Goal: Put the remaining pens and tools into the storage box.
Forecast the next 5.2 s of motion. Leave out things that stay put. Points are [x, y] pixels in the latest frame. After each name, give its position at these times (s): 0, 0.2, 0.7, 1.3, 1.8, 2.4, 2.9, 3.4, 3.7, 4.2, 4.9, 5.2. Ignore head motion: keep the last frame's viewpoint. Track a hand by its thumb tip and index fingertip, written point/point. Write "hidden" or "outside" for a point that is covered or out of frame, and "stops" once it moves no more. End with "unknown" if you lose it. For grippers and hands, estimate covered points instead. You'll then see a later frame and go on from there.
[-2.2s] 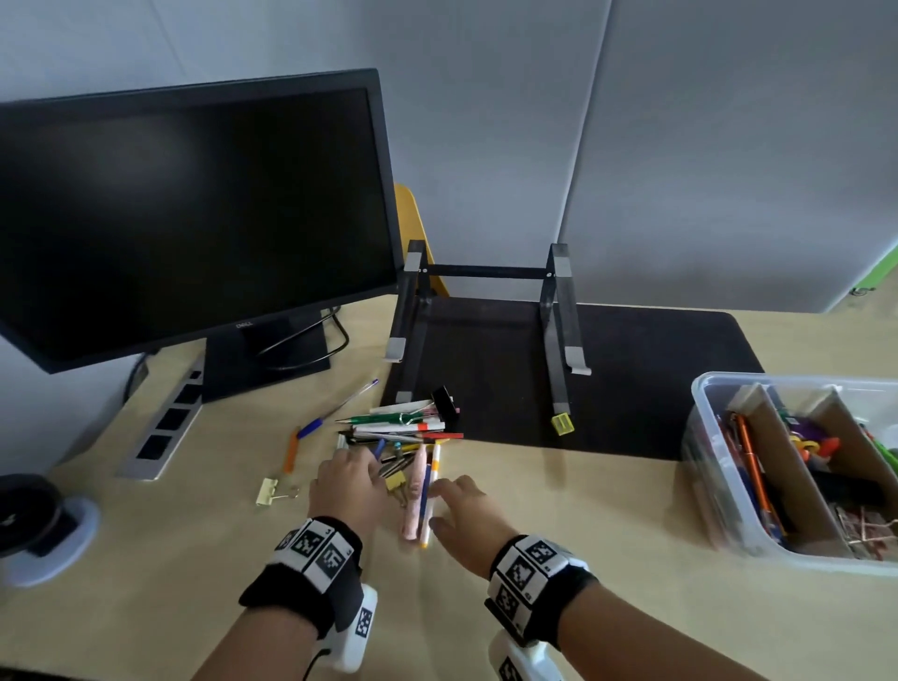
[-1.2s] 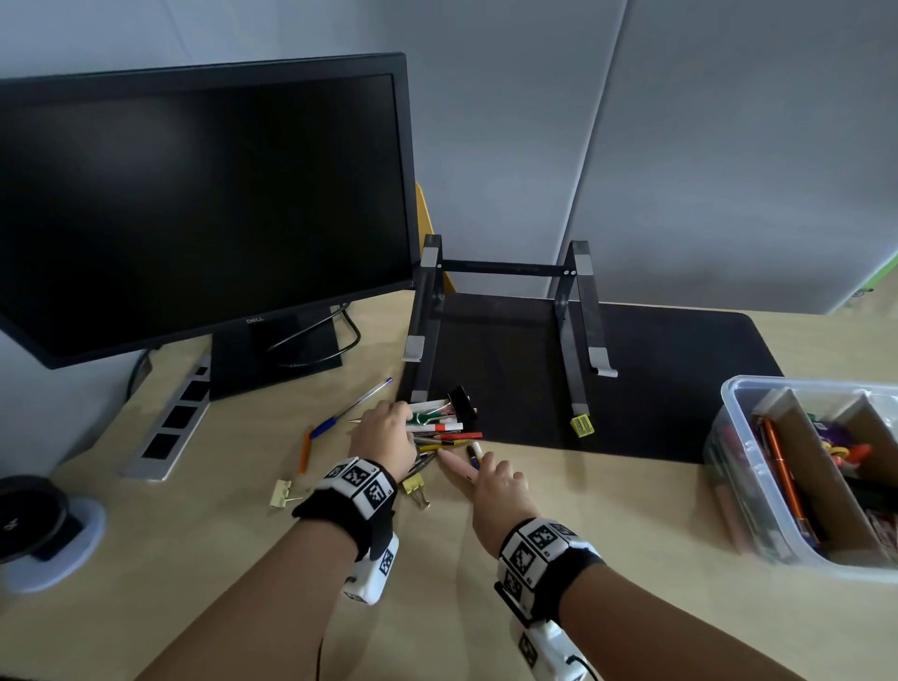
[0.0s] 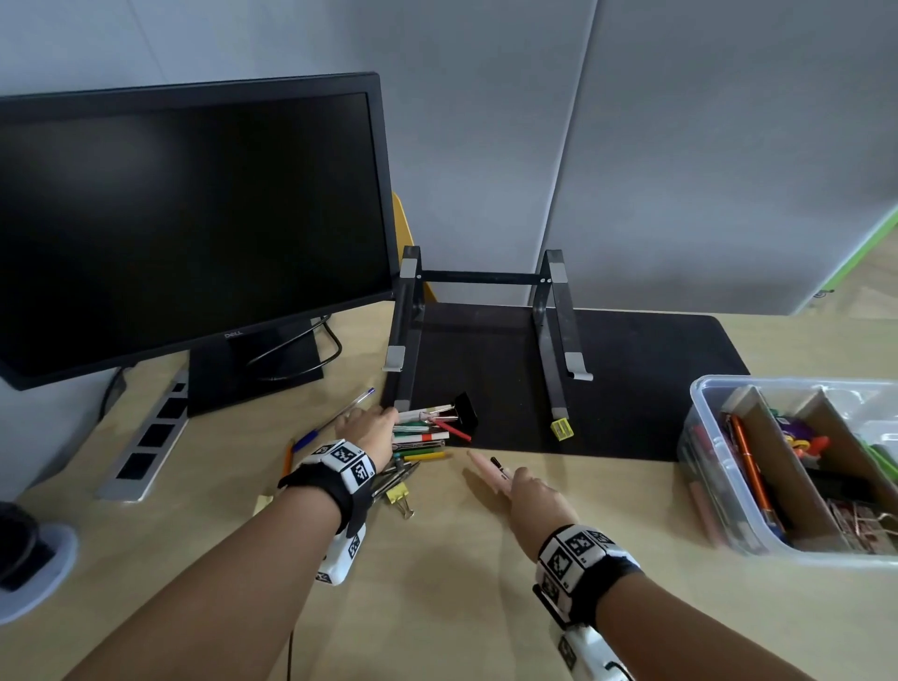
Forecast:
pink highlighter with pens: [490, 473] [512, 463] [584, 418] [746, 417] [735, 456] hidden hidden hidden hidden hidden hidden hidden
green and white pens: [411, 425] [410, 422] [468, 406] [620, 377] [680, 389] [764, 427] [767, 466] stops
blue stapler: [375, 477] [375, 477] [375, 477] [375, 477] [375, 477] [375, 477] [375, 477] [375, 477] [375, 477] [369, 472] [352, 463] [358, 460]
metal drawing compass: [394, 479] [394, 479] [394, 479] [394, 479] [394, 479] [394, 479] [394, 479] [394, 479] [394, 479] [394, 479] [387, 513] [401, 515]
left hand: [385, 430]/[392, 418] [377, 430]/[388, 414] [440, 427]/[447, 420] [618, 419]/[644, 382] [693, 424]/[703, 391] [774, 470]/[797, 426] [765, 479]/[741, 451] [604, 478]/[605, 460] [471, 486]/[460, 463] [363, 491]/[362, 477] [353, 471]/[344, 485] [363, 466]/[354, 480]
right hand: [523, 503]/[521, 488] [517, 489]/[512, 472] [598, 459]/[589, 444] [752, 449]/[732, 386] [750, 459]/[738, 432] [833, 475]/[811, 453] [824, 480]/[805, 462] [721, 486]/[702, 473] [575, 504]/[558, 486] [445, 527]/[432, 498] [410, 508]/[392, 476] [426, 505]/[405, 481]

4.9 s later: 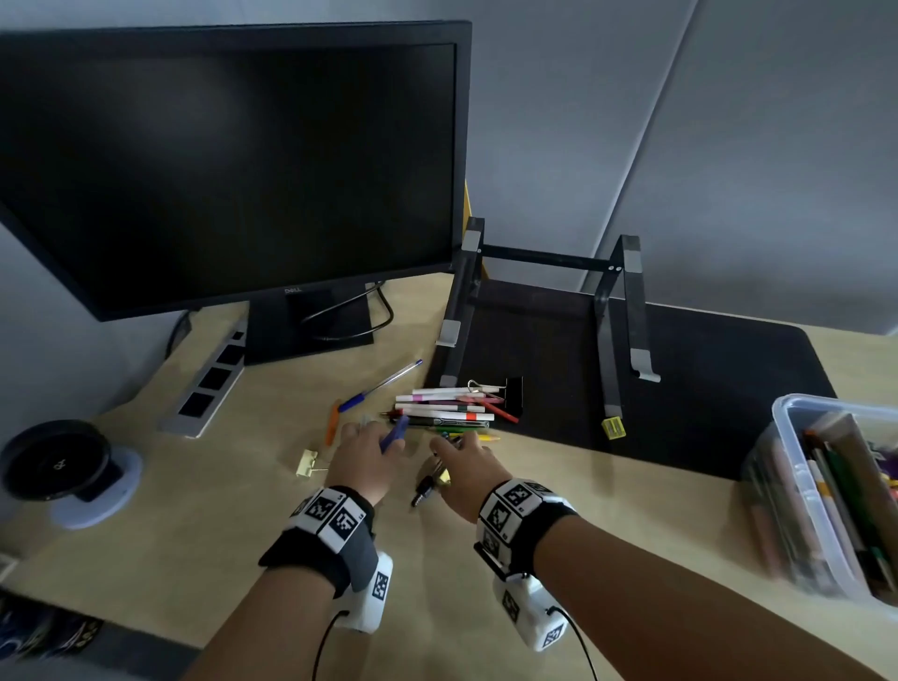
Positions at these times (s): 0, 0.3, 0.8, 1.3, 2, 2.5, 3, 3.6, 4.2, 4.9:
blue stapler: [396, 431] [402, 429] [452, 408] [638, 425] outside outside outside outside outside outside
pale gray stapler: hidden hidden hidden hidden [894, 459] outside outside hidden hidden outside
metal drawing compass: [427, 486] [439, 490] [505, 425] [716, 462] outside outside hidden hidden hidden hidden
left hand: [395, 439]/[385, 451] [406, 436]/[396, 448] [457, 416]/[447, 435] [669, 439]/[622, 449] outside/[840, 395] outside outside outside outside outside
right hand: [447, 484]/[433, 450] [464, 484]/[445, 456] [503, 433]/[502, 432] [696, 457]/[714, 389] outside outside outside outside outside outside

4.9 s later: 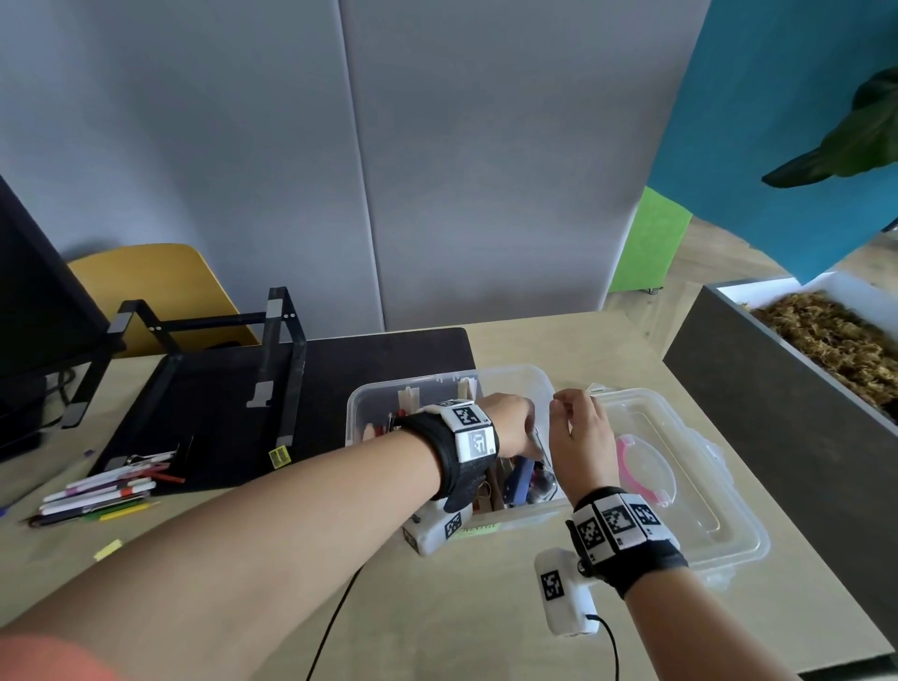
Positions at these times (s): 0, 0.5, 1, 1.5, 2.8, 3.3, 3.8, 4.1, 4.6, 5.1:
pale yellow binder clip: outside outside outside outside outside outside outside outside [12, 576] [37, 552]
large black binder clip: [182, 455] [182, 455] [182, 455] [182, 455] [182, 455] [182, 455] [179, 454] [188, 470] [217, 480] [208, 484]
left hand: [544, 451]/[525, 433] [501, 445]/[482, 447] [435, 441]/[429, 433] [253, 479]/[260, 462] [94, 549]/[91, 549] outside outside outside [16, 597]/[2, 578] [39, 537]/[22, 537]
right hand: [559, 403]/[555, 397] [529, 438]/[529, 435] [523, 435]/[525, 434] [350, 438]/[350, 445] [271, 467]/[279, 444] [253, 470]/[269, 455] [179, 459]/[179, 430] [185, 475]/[184, 457] [224, 486]/[236, 463] [207, 470]/[209, 468]

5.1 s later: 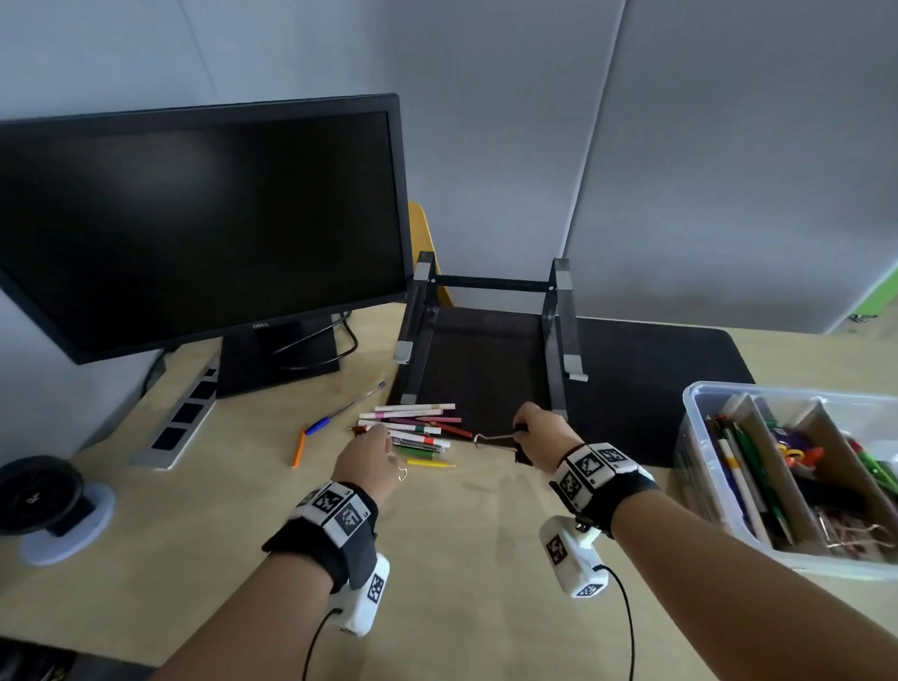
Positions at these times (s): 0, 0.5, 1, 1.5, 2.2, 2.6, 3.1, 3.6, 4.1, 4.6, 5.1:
pale yellow binder clip: [400, 469] [560, 428] [716, 451] [742, 451] [764, 449] [760, 450] [787, 450] [812, 450] [827, 453] [822, 459] [799, 468]
small yellow sharpener: hidden hidden hidden hidden hidden [883, 505] [872, 553] stops
large black binder clip: [518, 442] [653, 434] [844, 453] [847, 464] [842, 497] stops
left hand: [390, 454]/[388, 453] [560, 419]/[551, 423] [706, 445]/[714, 445] [743, 450]/[752, 456] [767, 451]/[787, 456] [769, 448]/[789, 459] [827, 445]/[847, 459] [821, 454]/[825, 453] [848, 453]/[827, 455] [842, 509]/[840, 467] [843, 518]/[814, 467]
right hand: [520, 430]/[516, 427] [655, 409]/[649, 404] [849, 427]/[834, 424] [864, 460]/[834, 453] [868, 480]/[821, 471] [876, 519]/[856, 508] [890, 481]/[870, 464] outside/[888, 483] outside outside outside

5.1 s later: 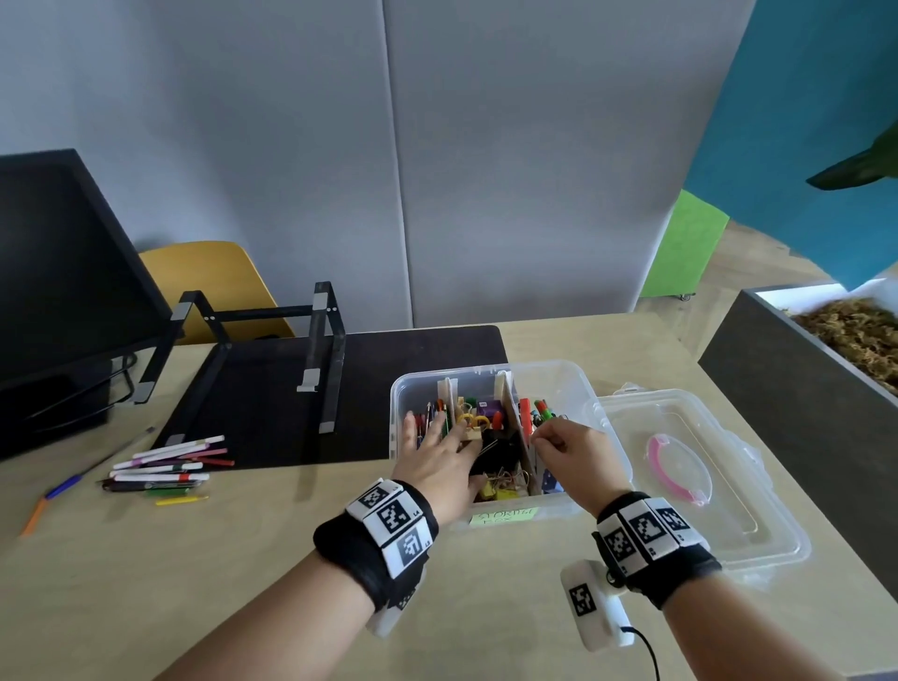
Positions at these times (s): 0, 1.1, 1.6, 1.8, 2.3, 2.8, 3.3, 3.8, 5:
short orange pen: [34, 515] [34, 515] [34, 515] [38, 508] [47, 492] [111, 460] [103, 464] [195, 439] [412, 398]
blue-capped ballpoint pen: [97, 465] [97, 465] [97, 465] [97, 465] [97, 465] [127, 443] [104, 447] [206, 421] [417, 386]
dark gray pen: [136, 486] [136, 486] [136, 486] [136, 486] [135, 494] [152, 504] [181, 475] [257, 418] hidden
left hand: [484, 469]/[480, 431] [209, 504]/[211, 494] [91, 514]/[82, 498] [70, 514]/[62, 498] [46, 495]/[25, 514] [115, 476]/[102, 473] [101, 466]/[98, 482] [196, 449]/[206, 458] [425, 425]/[438, 394]
right hand: [544, 440]/[533, 446] [275, 458]/[270, 456] [199, 502]/[191, 478] [185, 502]/[178, 475] [182, 497]/[174, 483] [196, 509]/[203, 493] [202, 496]/[218, 491] [288, 446]/[294, 448] [468, 450]/[469, 457]

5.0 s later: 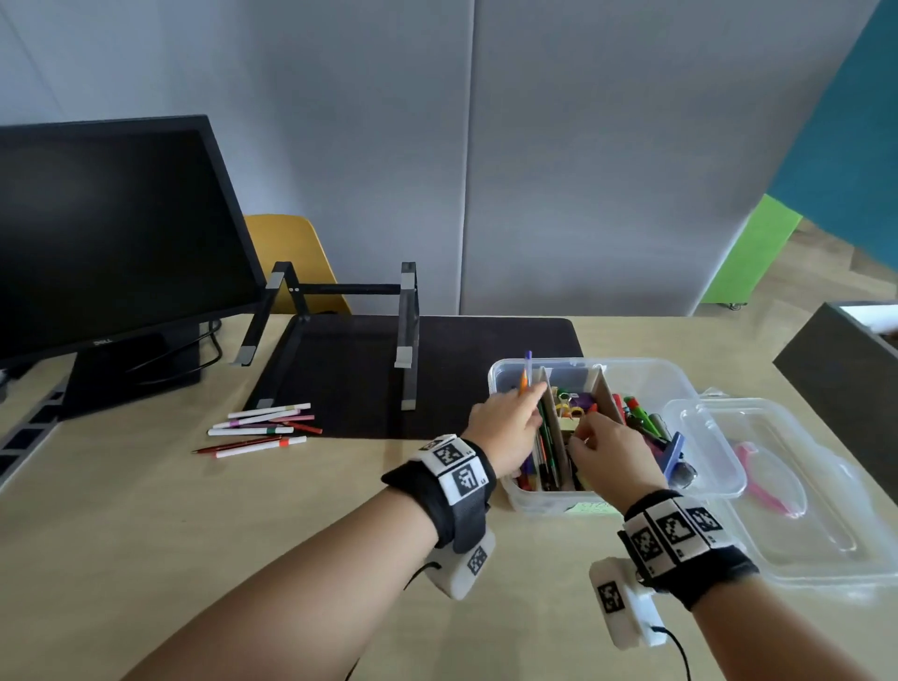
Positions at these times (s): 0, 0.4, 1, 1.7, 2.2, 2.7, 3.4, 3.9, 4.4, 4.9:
white marker with orange band: [261, 447] [261, 447] [261, 447] [278, 446] [278, 465] [279, 462] [268, 454] [258, 425] [288, 391] [377, 361]
white marker with pink band: [257, 418] [257, 418] [257, 418] [257, 418] [257, 418] [271, 425] [294, 426] [300, 431] [328, 392] [456, 365]
red colored pencil: [302, 428] [302, 428] [302, 428] [302, 428] hidden hidden hidden [325, 426] [348, 402] [478, 381]
reddish brown pencil: [237, 444] [237, 444] [237, 444] [264, 440] [273, 457] hidden hidden hidden hidden hidden
white marker with green band: [251, 431] [251, 431] [251, 431] [251, 431] [251, 431] [246, 438] [230, 436] stops
left hand: [535, 410]/[544, 380] [533, 438]/[521, 422] [368, 437]/[369, 424] [247, 451]/[255, 431] [254, 455]/[255, 448] [241, 476]/[245, 467] [233, 458]/[251, 448] [223, 448]/[235, 446] [273, 414]/[274, 414] [365, 409]/[384, 367]
right hand: [578, 438]/[578, 446] [573, 439]/[573, 443] [413, 409]/[412, 403] [325, 439]/[319, 423] [313, 428]/[282, 404] [313, 429]/[308, 418] [322, 436]/[330, 437] [334, 445]/[337, 441] [349, 419]/[355, 426] [477, 402]/[484, 409]

